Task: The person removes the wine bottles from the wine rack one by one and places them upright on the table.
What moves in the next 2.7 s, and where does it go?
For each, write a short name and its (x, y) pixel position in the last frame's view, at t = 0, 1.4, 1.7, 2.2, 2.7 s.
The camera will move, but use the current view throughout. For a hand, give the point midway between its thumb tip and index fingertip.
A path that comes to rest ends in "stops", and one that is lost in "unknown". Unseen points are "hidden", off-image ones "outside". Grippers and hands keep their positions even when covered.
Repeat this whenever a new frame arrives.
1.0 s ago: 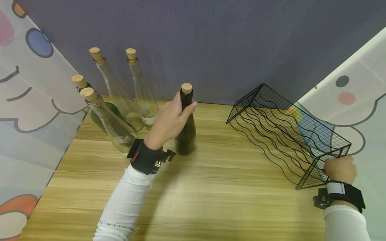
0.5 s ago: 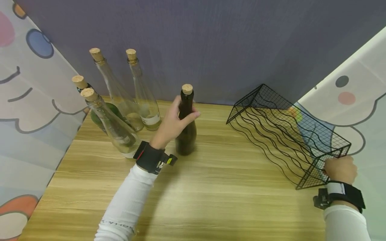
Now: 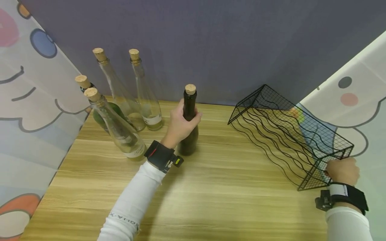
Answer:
dark wine bottle with cork: (189, 127) (184, 124) (182, 124) (177, 122) (170, 120)
left hand: (197, 110) (191, 106) (188, 105) (182, 104) (172, 99)

